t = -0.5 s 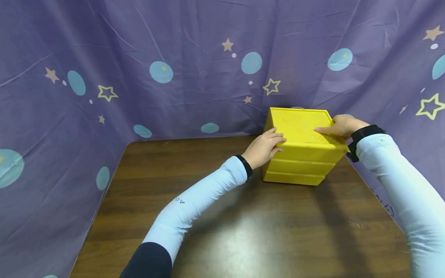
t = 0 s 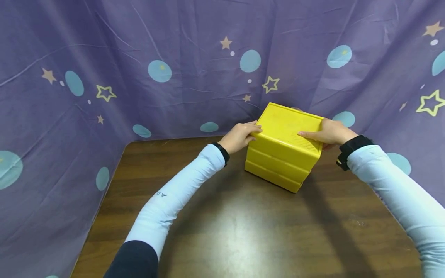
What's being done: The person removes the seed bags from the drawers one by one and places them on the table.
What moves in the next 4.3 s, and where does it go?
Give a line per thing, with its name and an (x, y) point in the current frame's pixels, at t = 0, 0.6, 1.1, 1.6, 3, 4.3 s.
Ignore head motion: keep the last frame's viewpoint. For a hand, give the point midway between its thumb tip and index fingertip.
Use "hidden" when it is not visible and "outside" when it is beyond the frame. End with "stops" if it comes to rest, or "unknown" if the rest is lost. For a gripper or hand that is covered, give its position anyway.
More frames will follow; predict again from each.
yellow three-drawer cabinet: (285, 147) (285, 142) (284, 141) (280, 141) (241, 143) (231, 140)
yellow drawer with white handle: hidden hidden hidden hidden (243, 157) (232, 152)
yellow drawer with white handle: hidden hidden hidden hidden (242, 170) (233, 165)
left hand: (264, 135) (316, 156) (322, 158) (313, 161) (222, 154) (211, 142)
right hand: (315, 133) (326, 111) (324, 114) (321, 118) (273, 146) (259, 142)

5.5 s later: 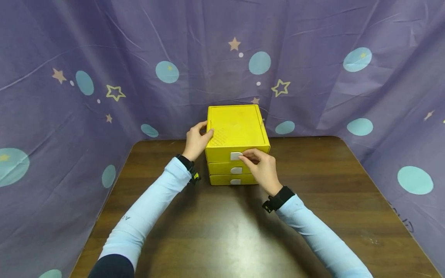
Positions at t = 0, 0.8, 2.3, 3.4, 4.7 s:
yellow three-drawer cabinet: (236, 143) (236, 139) (236, 132) stops
yellow drawer with white handle: (236, 154) (237, 153) (238, 173) (241, 175) (241, 175)
sunflower seed packet: hidden hidden (235, 168) (226, 170) (310, 135)
right hand: (245, 157) (246, 156) (255, 196) (248, 169) (334, 147)

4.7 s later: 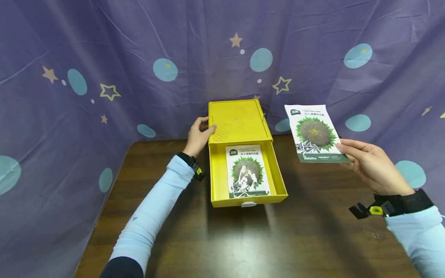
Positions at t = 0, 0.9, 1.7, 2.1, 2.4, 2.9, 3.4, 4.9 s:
sunflower seed packet: (316, 134) (298, 154) stops
sunflower seed packet: (247, 171) (247, 171) (247, 171) (247, 171) (247, 171) (241, 172) (230, 173) (256, 167)
right hand: (340, 145) (317, 162) (317, 156) (291, 134) (258, 168) (257, 166) (254, 167) (288, 167)

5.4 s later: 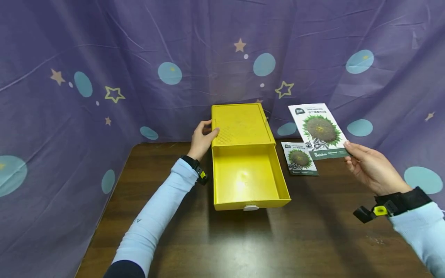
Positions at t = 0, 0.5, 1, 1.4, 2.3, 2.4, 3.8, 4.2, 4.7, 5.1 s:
yellow drawer with white handle: (249, 178) (249, 178) (249, 178) (249, 178) (249, 178) (249, 178) (249, 173) (245, 162) (243, 153) (243, 151)
sunflower seed packet: (319, 131) (335, 151) (328, 159) stops
right hand: (349, 146) (356, 164) (347, 170) (350, 169) (351, 165) (345, 161) (262, 199) (256, 171) (252, 154) (255, 158)

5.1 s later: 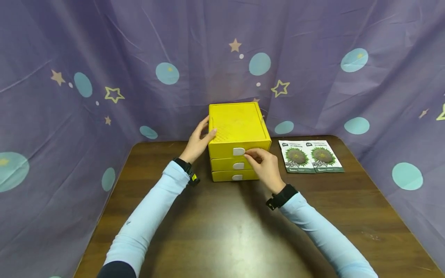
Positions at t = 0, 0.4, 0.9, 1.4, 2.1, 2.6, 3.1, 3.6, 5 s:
yellow drawer with white handle: (238, 164) (238, 164) (238, 165) (241, 174) (242, 187) stops
mint seed packet: hidden hidden hidden (233, 166) (234, 184) (234, 184) (234, 186) (229, 186) (250, 186)
left hand: (217, 123) (224, 138) stops
right hand: (250, 155) (249, 166) (247, 166) (251, 184) (253, 215) (253, 218) (256, 193) (249, 187) (271, 191)

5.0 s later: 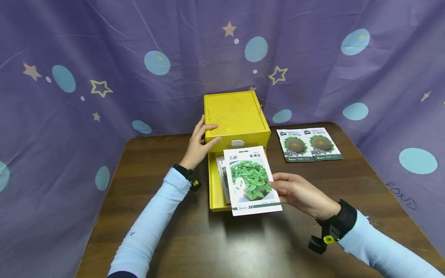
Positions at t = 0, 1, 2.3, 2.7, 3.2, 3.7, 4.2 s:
mint seed packet: (252, 181) (340, 184) (343, 182) (341, 185) stops
right hand: (272, 184) (360, 188) (358, 176) (314, 156) (254, 170) (251, 176) (245, 182)

